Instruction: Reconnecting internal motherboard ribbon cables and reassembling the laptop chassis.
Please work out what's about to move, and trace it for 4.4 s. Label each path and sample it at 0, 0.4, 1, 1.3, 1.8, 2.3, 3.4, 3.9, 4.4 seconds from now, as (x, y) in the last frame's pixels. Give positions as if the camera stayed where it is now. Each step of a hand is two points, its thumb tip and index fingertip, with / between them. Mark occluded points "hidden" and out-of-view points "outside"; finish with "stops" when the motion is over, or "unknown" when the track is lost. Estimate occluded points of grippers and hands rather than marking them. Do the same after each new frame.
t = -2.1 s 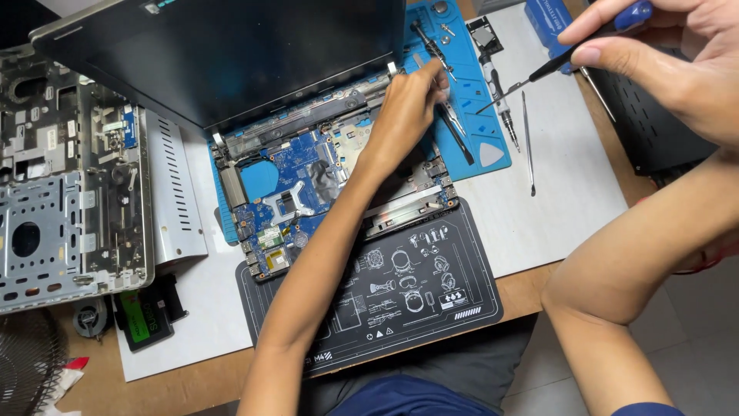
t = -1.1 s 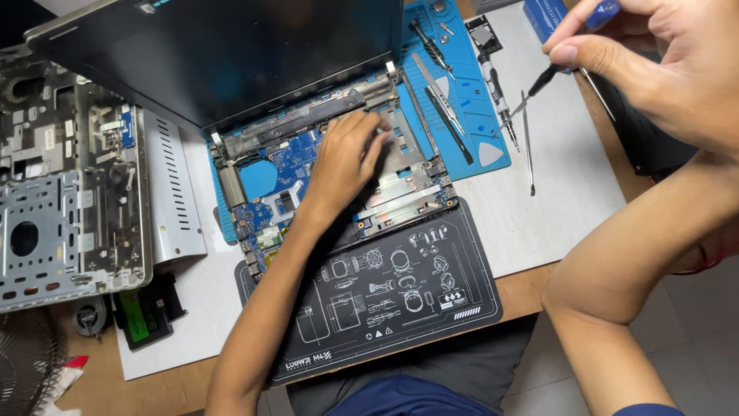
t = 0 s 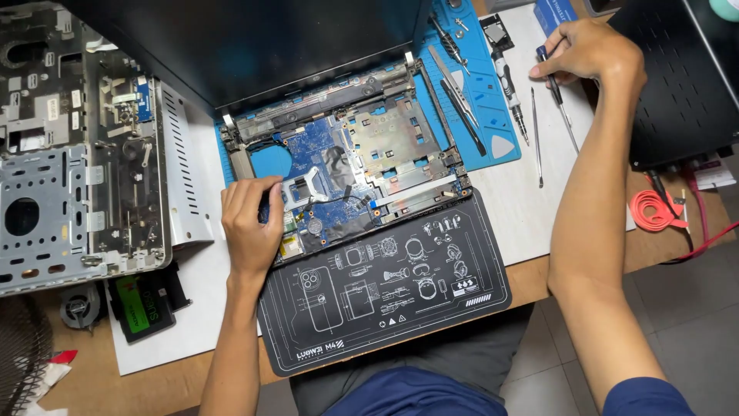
black screwdriver with blue cap: (557, 96) (570, 78) (468, 75) (445, 151) (486, 192) (462, 181) (500, 166) (516, 211) (530, 230)
left hand: (277, 187)/(282, 183) (274, 188)/(280, 185) (274, 188)/(280, 183) (303, 188)/(306, 180) (447, 179)/(463, 154) (446, 177)/(444, 179) (399, 154)/(401, 143) (413, 164)/(410, 148) (420, 176)/(420, 160)
right hand: (533, 75)/(545, 60) (542, 47)/(561, 52) (502, 94)/(529, 71) (449, 160)/(433, 143) (489, 196)/(482, 188) (467, 181)/(459, 182) (481, 169)/(477, 159) (513, 210)/(509, 202) (522, 244)/(531, 220)

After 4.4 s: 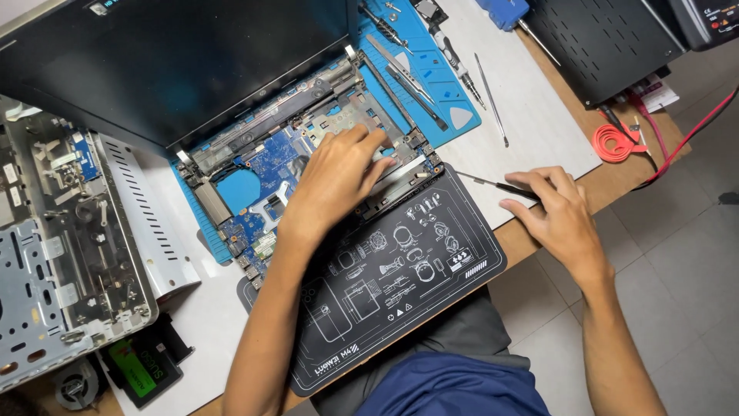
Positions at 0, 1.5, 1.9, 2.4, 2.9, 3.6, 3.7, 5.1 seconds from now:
black screwdriver with blue cap: (508, 187) (468, 148) (468, 152) (464, 159) stops
left hand: (392, 162)/(387, 147) (396, 164)/(396, 151) (364, 153)/(359, 145) (249, 205)/(252, 204) (252, 227)/(255, 237) (256, 224)/(256, 244) (257, 224)/(255, 250) (249, 244)/(259, 251)
right hand: (504, 202)/(507, 178) (460, 156)/(473, 144) (468, 163)/(479, 145) (335, 207)/(334, 205) (277, 244)/(265, 233) (281, 241)/(274, 229) (282, 244)/(276, 234) (366, 217)/(369, 208)

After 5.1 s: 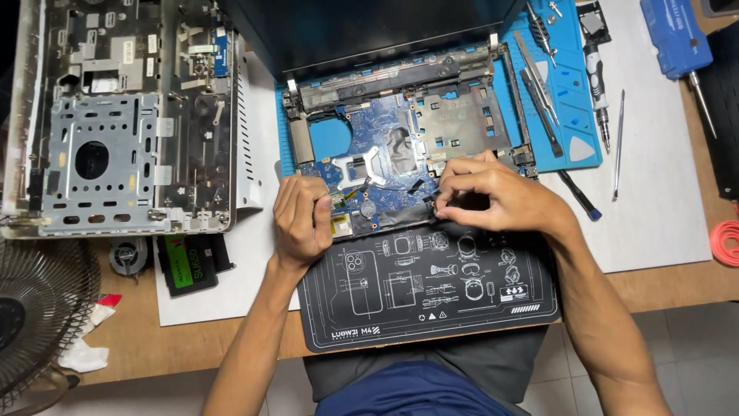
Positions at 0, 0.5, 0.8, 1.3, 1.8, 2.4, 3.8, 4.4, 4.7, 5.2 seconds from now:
white ribbon cable with small port board: (485, 186) (485, 186) (485, 186) (485, 186) (485, 186) (479, 191) (121, 105) stops
small wireless card with black antenna wires: (337, 201) (345, 205) (342, 200) (343, 199) (348, 202) (348, 202) (349, 192) (351, 189) (352, 188) (352, 183)
left hand: (327, 198)/(329, 206) (338, 199)/(336, 206) (331, 193)/(331, 204) (333, 188)/(327, 203) (340, 192)/(332, 203) (341, 196)/(332, 203) (332, 195)/(324, 185) (343, 205)/(340, 206) (331, 194)/(347, 194) (325, 192)/(340, 192)
right hand: (441, 216)/(446, 209) (511, 139)/(506, 153) (508, 180)/(499, 175) (533, 182)/(527, 167) (536, 178)/(540, 168) (538, 182)/(543, 169) (239, 103)/(242, 93) (467, 119)/(467, 117) (437, 149)/(439, 142) (425, 175)/(431, 177)

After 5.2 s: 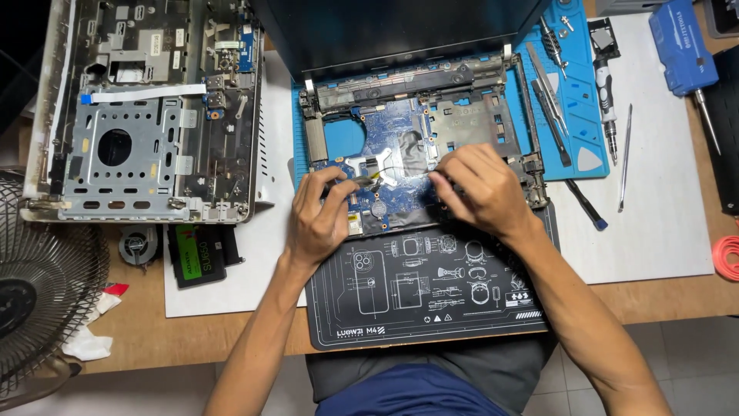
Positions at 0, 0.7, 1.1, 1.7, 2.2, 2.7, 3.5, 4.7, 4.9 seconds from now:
black plastic spudger: (552, 122) (552, 122) (552, 122) (579, 122) (693, 78) (440, 124) (398, 128) (396, 133) (394, 133)
small wireless card with black antenna wires: (364, 183) (443, 105) stops
black display cable: (341, 116) (341, 116) (341, 116) (341, 116) (341, 116) (341, 116) (357, 111) stops
left hand: (338, 189)/(354, 190) (334, 184)/(346, 179) (335, 184)/(348, 180) (333, 183)/(345, 180) (340, 180)/(347, 178) (350, 121)/(356, 110) (358, 104)/(355, 103) stops
right hand: (437, 177)/(443, 180) (595, 87)/(588, 86) (567, 109)/(567, 111) (565, 114)/(572, 112) (674, 83)/(675, 58) (419, 112)/(429, 106) (395, 121)/(401, 124) (394, 128)/(400, 131) (391, 128)/(397, 131)

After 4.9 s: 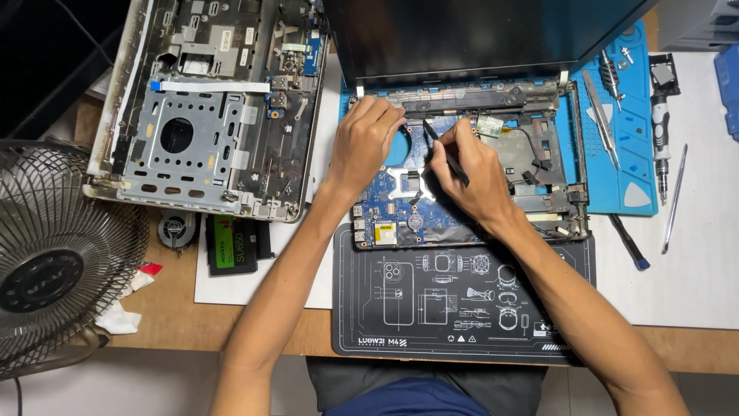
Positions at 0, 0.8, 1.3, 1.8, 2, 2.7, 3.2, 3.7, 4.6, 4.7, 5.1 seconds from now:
black plastic spudger: (446, 153) (445, 155) (442, 153) (443, 153) (450, 147) (460, 132) (467, 130) (470, 134) (454, 154) stops
black display cable: (404, 126) (407, 124) (404, 126) (406, 126) (405, 126) (411, 116) (411, 121) (413, 120) (420, 121) stops
right hand: (437, 145)/(442, 148) (435, 148)/(441, 151) (434, 149)/(439, 150) (434, 147)/(440, 149) (441, 138)/(448, 141) (445, 124)/(449, 125) (458, 119)/(460, 123) (459, 120)/(461, 126) (441, 141)/(446, 142) stops

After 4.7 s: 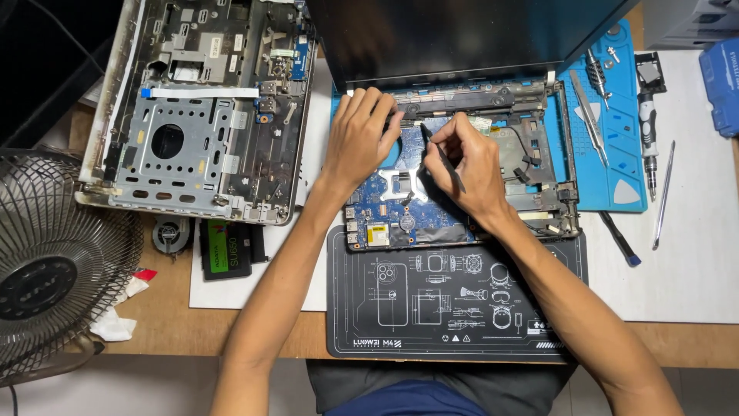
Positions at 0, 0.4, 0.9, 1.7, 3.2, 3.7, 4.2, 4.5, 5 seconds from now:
black plastic spudger: (442, 157) (446, 156) (446, 155) (447, 156) (453, 148) (449, 145) (447, 146) (447, 146) (452, 143)
black display cable: (408, 120) (409, 121) (412, 120) (413, 120) (377, 123) (380, 112) (393, 120) (411, 117) hidden
left hand: (400, 115)/(392, 116) (406, 116)/(393, 104) (410, 115)/(409, 96) (411, 117)/(406, 101) (370, 130)/(370, 124) (360, 122)/(366, 126) (369, 123)/(378, 122) (412, 123)/(410, 114) (416, 113)/(412, 118)
right hand: (428, 145)/(435, 142) (431, 144)/(435, 141) (432, 144)/(436, 141) (433, 146)/(434, 144) (439, 138)/(443, 136) (437, 138)/(440, 137) (431, 136)/(435, 135) (433, 136)/(437, 135) (441, 131)/(444, 133)

